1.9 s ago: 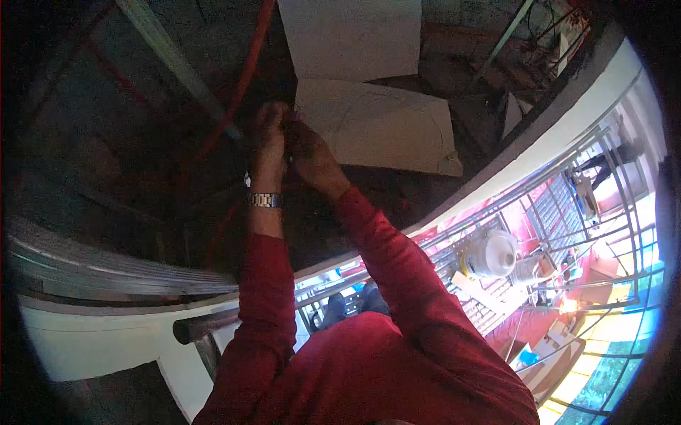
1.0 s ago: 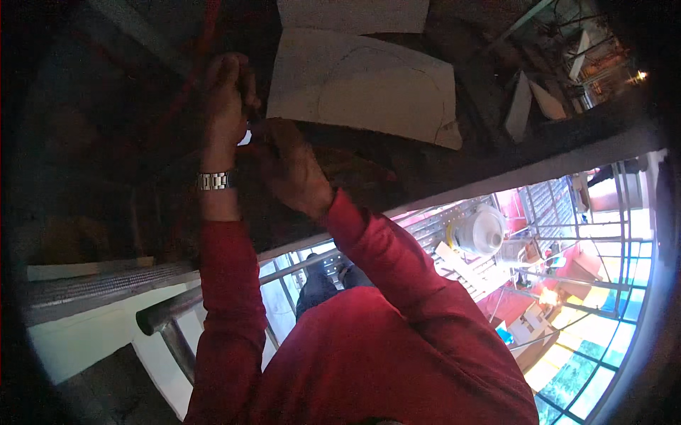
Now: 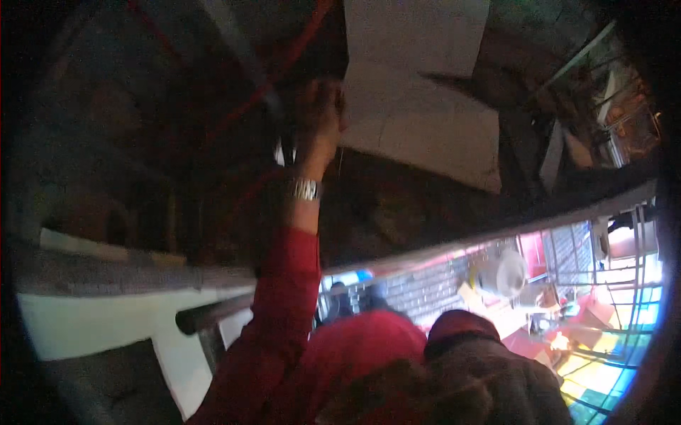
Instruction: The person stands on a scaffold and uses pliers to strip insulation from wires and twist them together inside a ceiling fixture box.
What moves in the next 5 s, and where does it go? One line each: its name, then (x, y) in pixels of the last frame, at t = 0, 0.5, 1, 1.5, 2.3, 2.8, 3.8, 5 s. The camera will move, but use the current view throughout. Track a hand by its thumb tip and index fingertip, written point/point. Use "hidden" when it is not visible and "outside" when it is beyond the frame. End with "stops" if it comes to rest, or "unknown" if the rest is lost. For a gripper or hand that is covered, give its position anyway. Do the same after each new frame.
thin metal tie wire: hidden hidden hidden (429, 114) (509, 162) hidden hidden (440, 277)
left hand: (328, 71)/(330, 74) (323, 73)/(332, 72) (328, 83)/(337, 86) (320, 83)/(319, 80) (321, 86)/(325, 86) (312, 92)/(316, 94) (432, 235)/(455, 241) (457, 294)/(467, 319)
right hand: (391, 422)/(331, 408) outside (413, 167)/(403, 139) (363, 159)/(364, 146) (612, 231)/(598, 162) unknown

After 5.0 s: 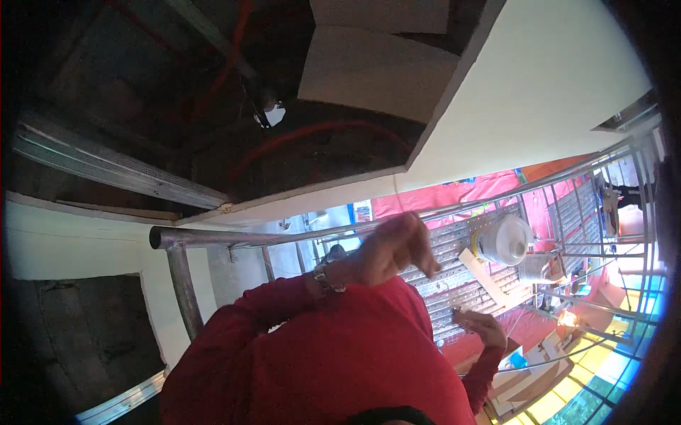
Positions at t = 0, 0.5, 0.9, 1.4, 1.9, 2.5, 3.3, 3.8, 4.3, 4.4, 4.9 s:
orange corrugated conduit: (317, 126) (301, 103) (307, 107) (283, 93) (317, 173) (325, 144) (314, 128) (314, 136) (329, 132) (317, 115) (297, 110)
thin metal tie wire: (402, 210) (438, 170) (396, 213) (393, 208) (389, 200) (362, 187) (309, 162) (311, 159) (313, 156) (304, 153) (309, 186)
left hand: (406, 216)/(422, 248) (451, 301)/(463, 296) (367, 187)/(396, 189) (310, 167)/(349, 168) (417, 250)/(425, 254) (311, 158)/(300, 128) (299, 147)/(293, 141) (300, 156)/(294, 140) (300, 155)/(291, 145) (299, 143)/(295, 139) (296, 141)/(292, 148)
right hand: (464, 331)/(458, 323) (466, 213)/(445, 200) (477, 306)/(466, 303) (484, 310)/(475, 306) (415, 236)/(411, 215) (379, 195)/(370, 194) (325, 169)/(317, 159) (345, 163)/(337, 152) (332, 169)/(324, 159) (323, 175)/(314, 163) (313, 146)/(317, 139)

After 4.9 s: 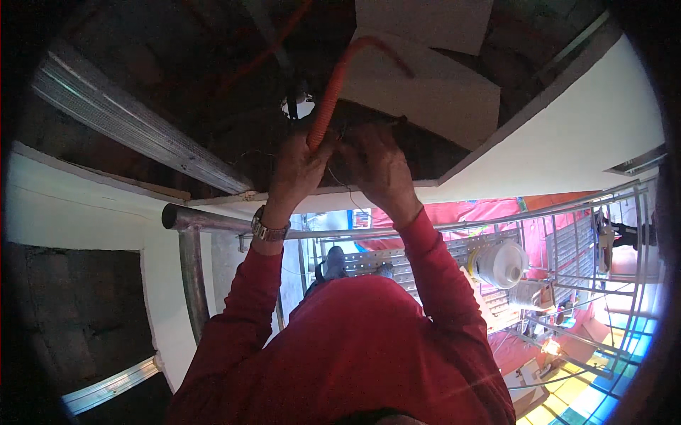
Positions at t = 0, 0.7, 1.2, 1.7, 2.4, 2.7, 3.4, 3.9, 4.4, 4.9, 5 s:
orange corrugated conduit: (327, 106) (335, 109) (303, 111) (223, 119) (209, 150) (255, 146) (386, 182) (275, 130) (310, 98) (402, 47) (416, 62)
thin metal tie wire: (343, 185) (348, 187) (349, 190) (301, 196) (294, 153) (333, 162) (321, 151) (311, 142) (376, 104) (498, 224) (492, 252)
thin white wire: (259, 152) hidden hidden (288, 124) (253, 125) hidden hidden hidden hidden (326, 149) (326, 149)
left hand: (337, 137)/(328, 144) (343, 138)/(334, 145) (321, 139)/(318, 145) (277, 146)/(275, 127) (281, 176)/(287, 166) (308, 179)/(315, 173) (340, 227)/(334, 200) (288, 165)/(294, 157) (361, 121)/(368, 108) outside outside
right hand: (354, 145)/(359, 139) (359, 129)/(358, 119) (349, 144)/(347, 125) (349, 127)/(348, 110) (336, 49)/(325, 44) (292, 66)/(273, 64) (177, 131)/(173, 124) (246, 128)/(241, 107) (370, 213)/(364, 200) (485, 272)/(481, 265) (487, 283)/(483, 276)

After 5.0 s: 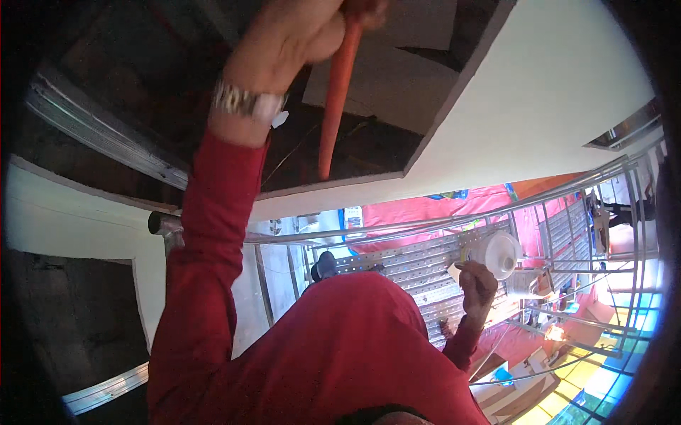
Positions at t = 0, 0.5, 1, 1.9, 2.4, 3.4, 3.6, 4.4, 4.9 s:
thin metal tie wire: (468, 239) (454, 251) (439, 262) (424, 265) (441, 278) (476, 273) (467, 269) (444, 266) (431, 263)
left hand: outside (462, 12)/(462, 26) (423, 177)/(422, 177) (423, 256)/(424, 255) (434, 278)/(434, 278) (462, 269)/(469, 268) (460, 270)/(466, 270) (474, 263)/(481, 266) (425, 270)/(421, 268)
right hand: (466, 271)/(461, 264) (462, 281)/(462, 271) (447, 281)/(448, 269) (428, 273)/(428, 270) (447, 292)/(450, 283) (482, 291)/(486, 282) (470, 292)/(478, 279) (477, 263)/(479, 258) (438, 265)/(436, 279)

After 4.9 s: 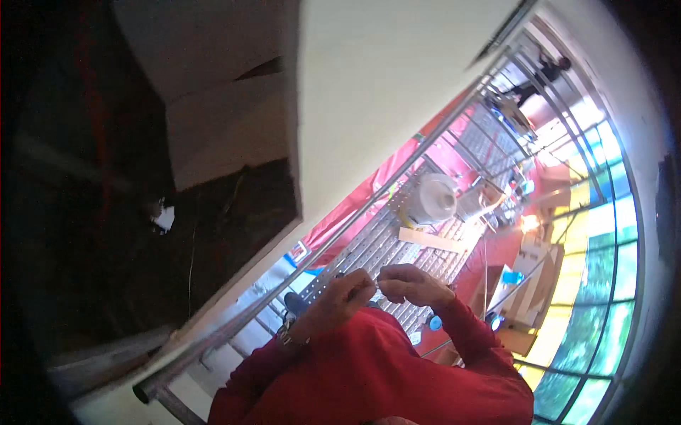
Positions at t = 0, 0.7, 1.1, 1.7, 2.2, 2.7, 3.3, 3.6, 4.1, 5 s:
thin metal tie wire: (377, 283) (371, 296) (379, 283) (387, 263) (382, 261) (420, 270) (464, 254) (479, 251) (503, 221) (550, 212)
left hand: (375, 293)/(370, 292) (361, 294)/(364, 297) (368, 285)/(373, 286) (381, 267)/(384, 275) (374, 272)/(379, 269) (412, 282)/(411, 280) (457, 257)/(455, 257) (469, 254)/(467, 257) (492, 224)/(492, 226) (543, 211)/(546, 211)
right hand: (384, 280)/(391, 291) (387, 296)/(384, 286) (388, 283)/(391, 281) (405, 252)/(402, 248) (400, 247)/(401, 246) (435, 255)/(434, 254) (476, 251)/(474, 249) (492, 251)/(485, 251) (517, 219)/(509, 222) (558, 215)/(554, 212)

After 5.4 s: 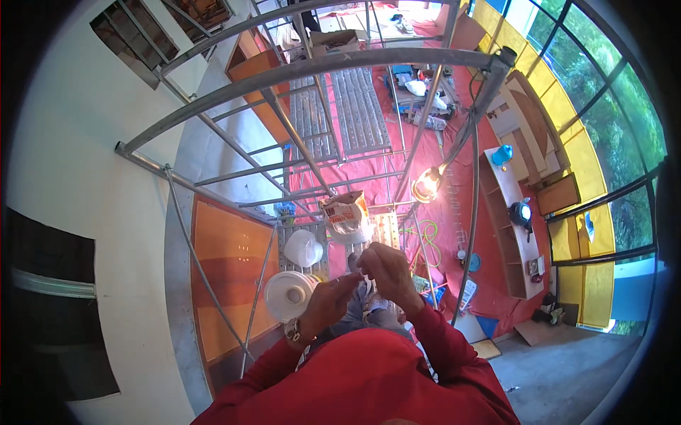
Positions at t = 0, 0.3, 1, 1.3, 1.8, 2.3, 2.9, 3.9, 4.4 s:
thin metal tie wire: (361, 272) (354, 204) (276, 71) (258, 48) (264, 39) (270, 31) (275, 31) (261, 63) (260, 63)
left hand: (348, 286)/(359, 273) (345, 230)/(354, 212) (271, 96)/(271, 80) (254, 66)/(256, 60) (281, 65)/(275, 53) (282, 52)/(276, 57) (283, 58)/(277, 55) (262, 73)/(261, 68) (260, 72)/(262, 69)
right hand: (369, 254)/(364, 262) (362, 170)/(357, 192) (285, 40)/(294, 61) (338, 57)/(348, 56) (388, 67)/(385, 66) (374, 58)/(375, 59) (369, 61)/(369, 62) (348, 57)/(350, 59) (336, 37)/(337, 42)

